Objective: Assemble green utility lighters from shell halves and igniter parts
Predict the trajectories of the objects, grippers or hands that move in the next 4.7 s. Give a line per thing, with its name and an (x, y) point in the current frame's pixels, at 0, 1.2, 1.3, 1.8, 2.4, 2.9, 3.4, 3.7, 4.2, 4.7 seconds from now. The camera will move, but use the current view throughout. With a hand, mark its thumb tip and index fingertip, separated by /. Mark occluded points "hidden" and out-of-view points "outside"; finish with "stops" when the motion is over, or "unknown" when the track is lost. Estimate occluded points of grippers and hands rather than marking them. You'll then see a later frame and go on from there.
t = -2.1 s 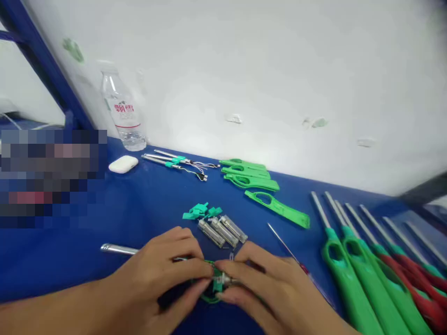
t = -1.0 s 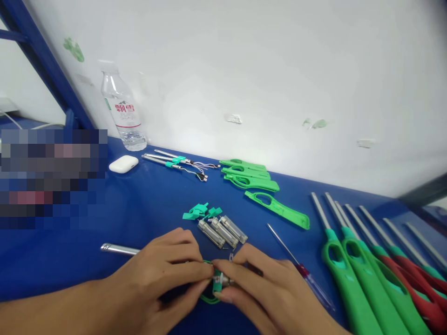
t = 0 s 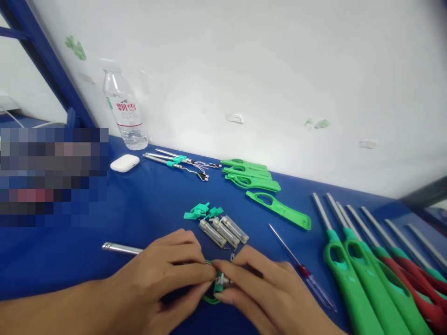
green lighter body with metal nozzle: (210, 298) (210, 298) (210, 298) (209, 299) (208, 299) (222, 295) (222, 295) (222, 295) (227, 292) (229, 293)
clear fuel tank: (228, 281) (227, 282) (227, 282) (226, 282) (225, 282) (239, 269) (230, 273) (229, 272) (251, 261) (256, 272)
left hand: (204, 271)/(219, 293) (201, 275)/(212, 300) (202, 273)/(213, 298) (202, 273)/(213, 303) (202, 273)/(204, 307) (205, 261)/(221, 268) (202, 262)/(213, 277) (202, 262)/(211, 278) (202, 257)/(224, 252) (207, 262)/(224, 271)
right hand: (230, 292)/(215, 273) (230, 294)/(212, 268) (230, 294)/(212, 268) (227, 293)/(211, 265) (226, 292)/(210, 263) (230, 273)/(220, 260) (240, 273)/(223, 260) (238, 275)/(221, 259) (246, 266)/(236, 256) (244, 271)/(250, 281)

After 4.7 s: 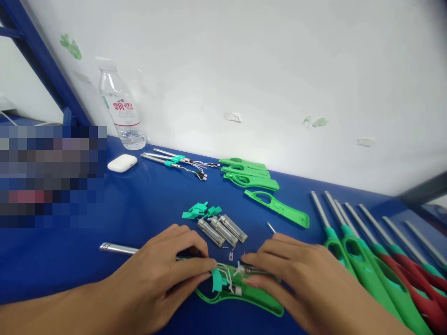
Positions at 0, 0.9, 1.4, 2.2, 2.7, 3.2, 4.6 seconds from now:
green lighter body with metal nozzle: (228, 292) (226, 293) (227, 293) (227, 293) (228, 292) (233, 288) (219, 295)
green shell half: (277, 207) (277, 207) (277, 207) (277, 207) (277, 207) (274, 205) (245, 275)
clear fuel tank: (254, 271) (244, 279) (244, 280) (244, 280) (244, 278) (258, 282) hidden
left hand: (206, 262)/(223, 270) (209, 279)/(219, 284) (214, 283)/(227, 262) (202, 274)/(229, 276) (200, 278)/(229, 287) (191, 269)/(231, 275) (192, 250)/(212, 249)
right hand: (242, 270)/(249, 280) (248, 277)/(248, 295) (256, 283)/(246, 291) (256, 282)/(247, 290) (250, 283)/(249, 294) (286, 213)/(275, 200) (249, 295)/(243, 268)

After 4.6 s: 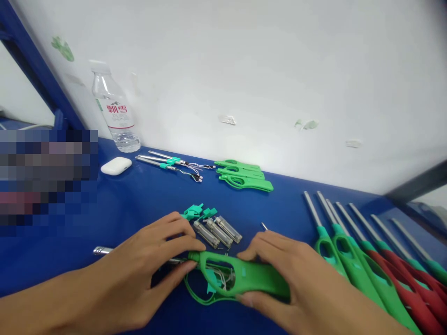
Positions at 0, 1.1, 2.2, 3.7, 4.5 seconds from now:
green lighter body with metal nozzle: (213, 296) (213, 292) (214, 292) (228, 252) (222, 282)
green shell half: (239, 275) (226, 283) (224, 283) (235, 250) (228, 274)
teal nozzle collar: hidden hidden hidden (187, 226) (189, 263)
left hand: (187, 253)/(207, 251) (175, 264)/(180, 276) (174, 279)/(178, 284) (178, 220)/(197, 219) (170, 251)/(198, 248)
right hand: (244, 295)/(237, 269) (217, 318)/(218, 270) (223, 302)/(230, 295) (235, 262)/(230, 257) unknown

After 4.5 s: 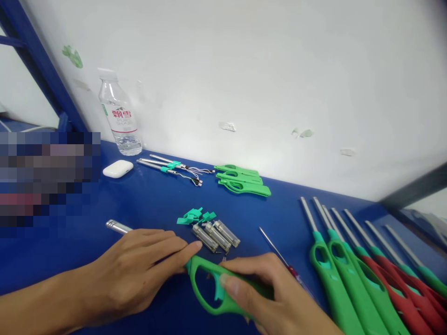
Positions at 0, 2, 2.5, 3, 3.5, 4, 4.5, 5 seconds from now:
green lighter body with metal nozzle: (221, 284) hidden hidden (209, 279) stops
screwdriver with red and clear handle: (290, 269) (290, 269) (290, 269) (290, 269) (295, 271) (284, 253) (294, 249) (301, 262)

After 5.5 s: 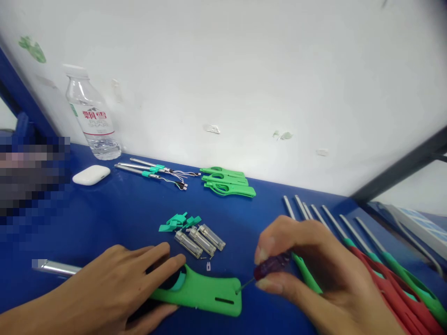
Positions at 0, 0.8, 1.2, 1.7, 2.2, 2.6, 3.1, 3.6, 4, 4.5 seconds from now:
screwdriver with red and clear handle: (264, 270) hidden hidden hidden hidden hidden hidden (268, 285) (266, 284) hidden
right hand: (257, 269)/(264, 263) (244, 277)/(234, 260) (249, 271)/(238, 257) (261, 287)/(254, 300) (273, 292)/(264, 307) (276, 277)/(267, 298) (260, 305)/(278, 282) (258, 300)/(282, 283) (287, 251)/(263, 299) (281, 260)/(263, 284)

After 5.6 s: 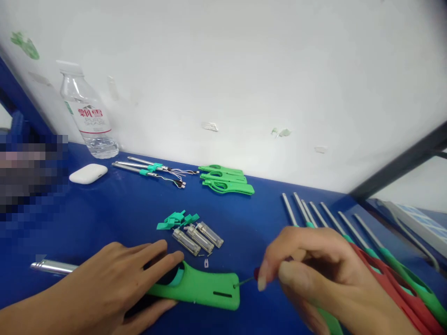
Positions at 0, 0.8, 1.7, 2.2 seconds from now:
screwdriver with red and clear handle: (258, 274) (261, 274) (282, 247) (257, 245)
right hand: (266, 256)/(256, 275) (269, 244)/(251, 278) (295, 208)/(289, 229) (246, 213)/(257, 232)

